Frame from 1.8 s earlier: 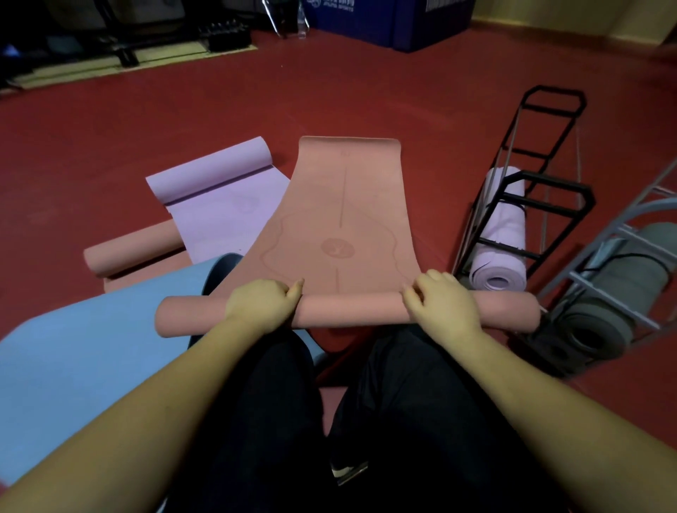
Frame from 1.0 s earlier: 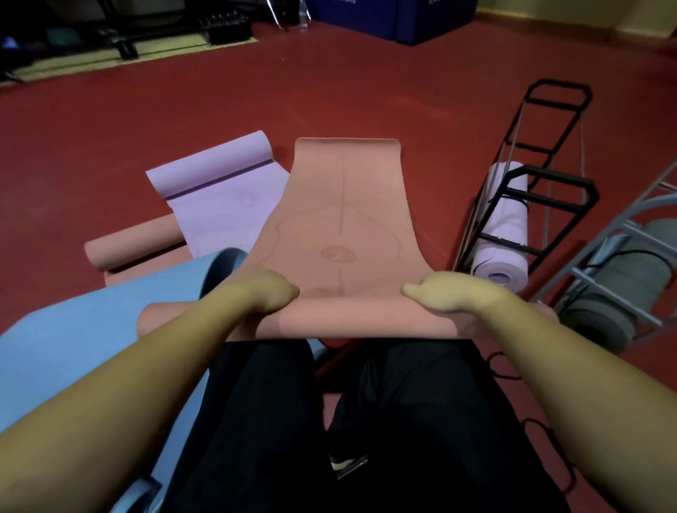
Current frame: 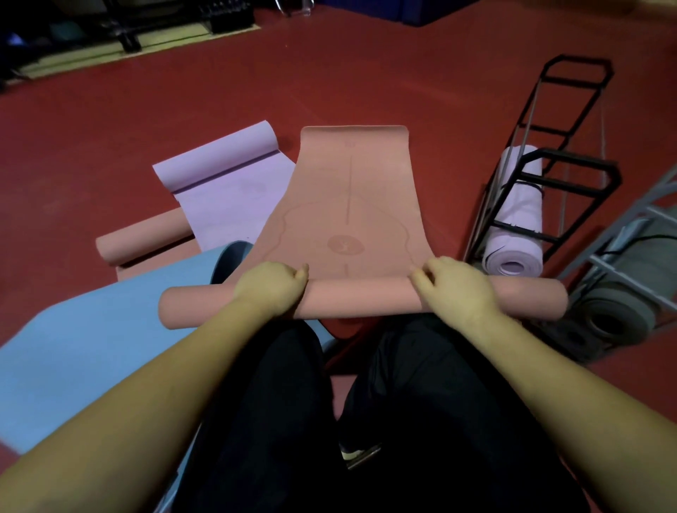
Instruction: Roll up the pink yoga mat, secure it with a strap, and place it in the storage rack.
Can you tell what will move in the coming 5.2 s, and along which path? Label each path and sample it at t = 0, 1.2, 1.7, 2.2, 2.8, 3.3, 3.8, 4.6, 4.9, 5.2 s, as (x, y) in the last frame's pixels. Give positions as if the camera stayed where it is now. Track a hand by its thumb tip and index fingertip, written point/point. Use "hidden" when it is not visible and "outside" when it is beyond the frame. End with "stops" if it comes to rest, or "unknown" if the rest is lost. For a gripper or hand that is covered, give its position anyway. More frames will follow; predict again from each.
pink yoga mat with line markings: (351, 260) (349, 266) (351, 263) (354, 259) (355, 260) (354, 263) (357, 262) (360, 260) (362, 274) (362, 272)
left hand: (303, 263)/(288, 293) (309, 268)/(296, 287) (307, 277)/(299, 288) (295, 252)/(286, 281) (307, 249)/(290, 277) (307, 266)/(301, 277) (315, 266)/(309, 276) (315, 250)/(295, 277) (322, 259)/(299, 279) (325, 261)/(306, 268)
right hand: (414, 265)/(430, 276) (419, 270)/(432, 277) (396, 282)/(428, 287) (396, 261)/(421, 274) (402, 256)/(420, 257) (409, 249)/(426, 266) (400, 278)/(428, 289) (397, 248)/(423, 261) (402, 265)/(418, 267) (409, 250)/(422, 266)

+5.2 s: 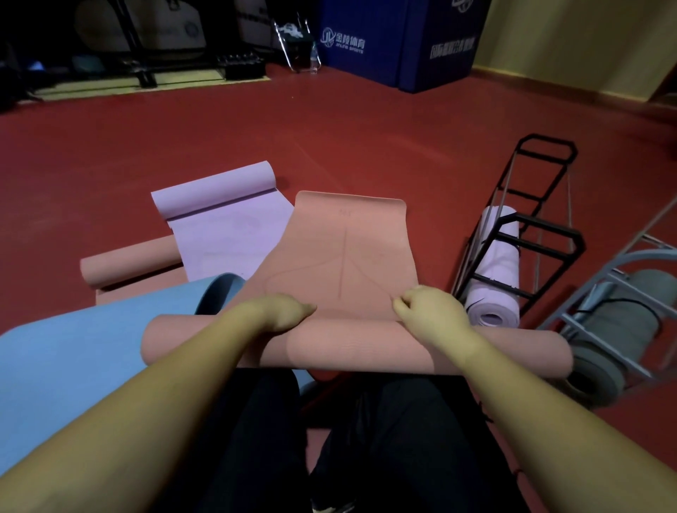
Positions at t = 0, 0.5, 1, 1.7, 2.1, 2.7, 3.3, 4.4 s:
left hand: (313, 302)/(293, 307) (312, 303)/(296, 305) (293, 304)/(281, 324) (289, 294)/(272, 323) (298, 297)/(283, 312) (296, 290)/(287, 301) (294, 304)/(276, 324) (299, 306)/(296, 317)
right hand: (393, 297)/(405, 313) (382, 326)/(407, 338) (379, 312)/(402, 323) (384, 302)/(413, 324) (388, 297)/(405, 315) (384, 318)/(405, 329) (376, 297)/(396, 310) (382, 323)/(403, 332)

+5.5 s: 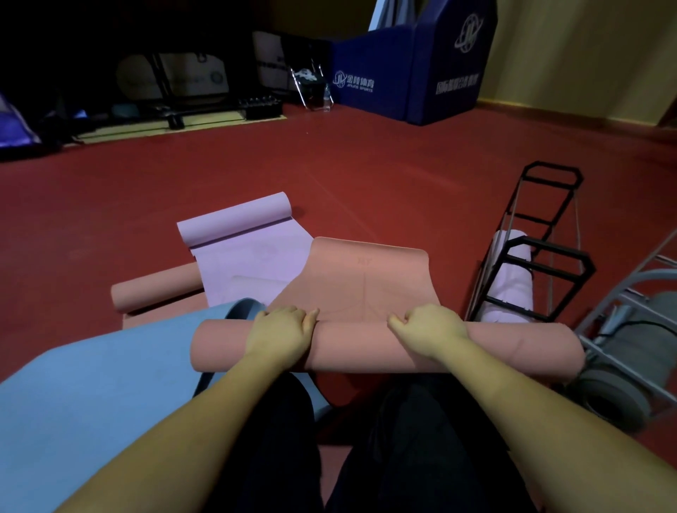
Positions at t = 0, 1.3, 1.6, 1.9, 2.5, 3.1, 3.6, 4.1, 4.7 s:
pink yoga mat with line markings: (370, 332) (377, 340) (378, 338) (375, 337) (381, 358) (380, 346) (378, 341) (384, 335) (393, 352)
left hand: (311, 310)/(302, 326) (315, 293)/(305, 315) (311, 320)/(303, 338) (313, 308)/(303, 326) (323, 313)/(307, 330) (328, 319)/(317, 312) (313, 296)/(303, 317) (302, 390)/(305, 324) (342, 357)/(327, 327)
right hand: (390, 312)/(410, 328) (391, 337)/(415, 347) (389, 319)/(412, 328) (385, 310)/(406, 325) (394, 326)/(406, 332) (379, 339)/(411, 351) (380, 325)/(408, 330) (377, 309)/(398, 321) (390, 321)/(401, 325)

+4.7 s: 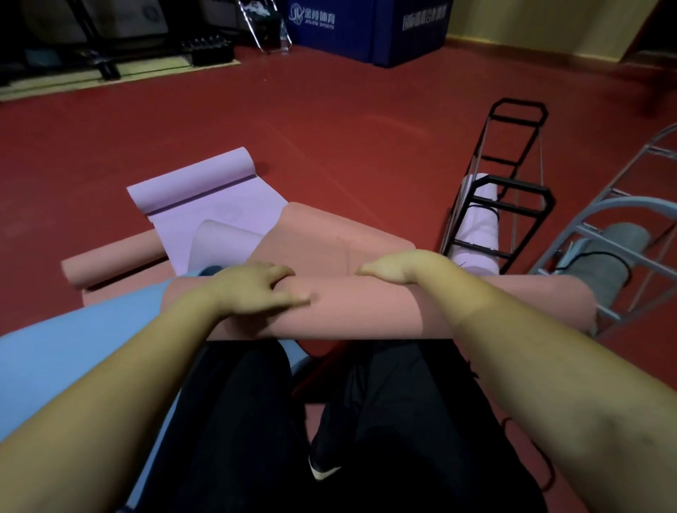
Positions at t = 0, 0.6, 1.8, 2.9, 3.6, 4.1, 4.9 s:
pink yoga mat with line markings: (362, 298) (351, 291) (370, 296) (363, 290) (366, 284) (375, 301) (365, 284)
left hand: (307, 306)/(294, 280) (305, 257)/(288, 271) (293, 337)/(285, 265) (306, 248)/(288, 269) (295, 335)/(287, 270) (304, 339)/(303, 273) (317, 253)/(302, 270)
right hand: (357, 269)/(370, 272) (350, 273)/(379, 276) (356, 255)/(379, 256) (352, 266)/(381, 269) (349, 251)/(373, 257) (359, 264)/(372, 267) (353, 268)/(382, 269)

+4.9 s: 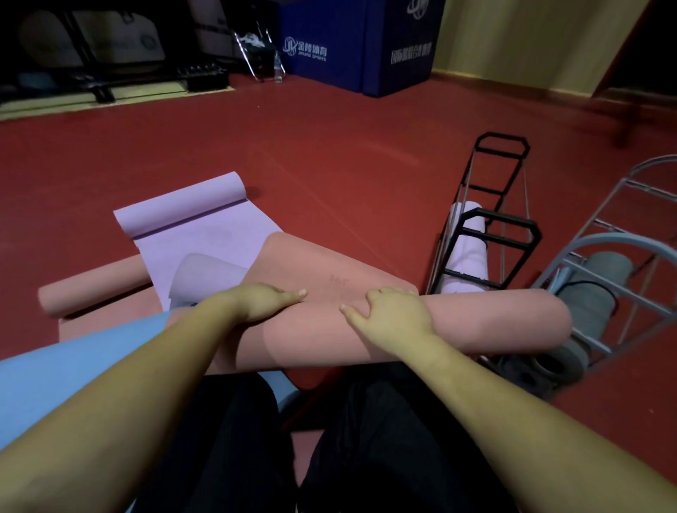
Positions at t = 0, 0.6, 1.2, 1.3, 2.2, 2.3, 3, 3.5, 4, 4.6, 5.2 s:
pink yoga mat with line markings: (355, 322) (358, 323) (364, 333) (365, 339) (348, 327) (348, 326) (360, 324) (355, 343) (345, 334) (345, 329) (348, 326)
left hand: (307, 290)/(291, 305) (289, 379)/(273, 315) (278, 383)/(281, 302) (277, 391)/(282, 309) (283, 341)/(287, 305) (285, 336)/(285, 300) (277, 370)/(273, 299) (262, 395)/(267, 311) (263, 360)/(273, 317) (274, 333)/(267, 304) (264, 375)/(260, 300)
right hand: (343, 307)/(373, 305) (340, 292)/(369, 301) (344, 287)/(368, 292) (342, 295)/(364, 296) (341, 298)/(362, 296) (340, 296)/(362, 298) (335, 283)/(359, 294) (325, 298)/(340, 300) (333, 295)/(356, 307) (325, 292)/(349, 306) (322, 280)/(347, 286)

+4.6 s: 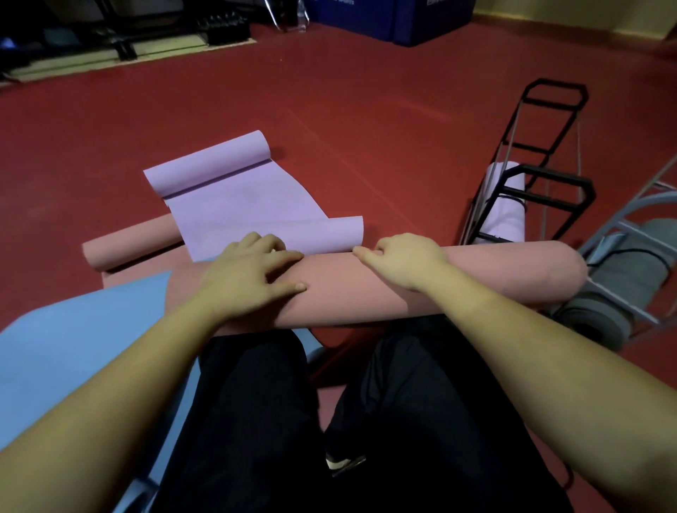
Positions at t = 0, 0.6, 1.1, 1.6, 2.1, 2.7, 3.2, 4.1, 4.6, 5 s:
pink yoga mat with line markings: (377, 286) (379, 283) (377, 293) (375, 284) (372, 283) (372, 281) (367, 290) (366, 283) (373, 283) (383, 304)
left hand: (307, 285)/(298, 258) (296, 326)/(291, 254) (294, 339)/(295, 260) (290, 298)/(304, 262) (302, 324)/(286, 265) (289, 327)/(288, 253) (290, 337)/(292, 256) (306, 338)/(287, 270) (294, 334)/(289, 263) (297, 350)/(296, 259)
right hand: (357, 248)/(381, 264) (354, 236)/(378, 244) (351, 250)/(365, 255) (354, 257)/(377, 256) (345, 244)/(374, 261) (350, 231)/(369, 239) (353, 231)/(371, 250) (339, 238)/(362, 246) (343, 232)/(365, 238) (343, 250)/(360, 258)

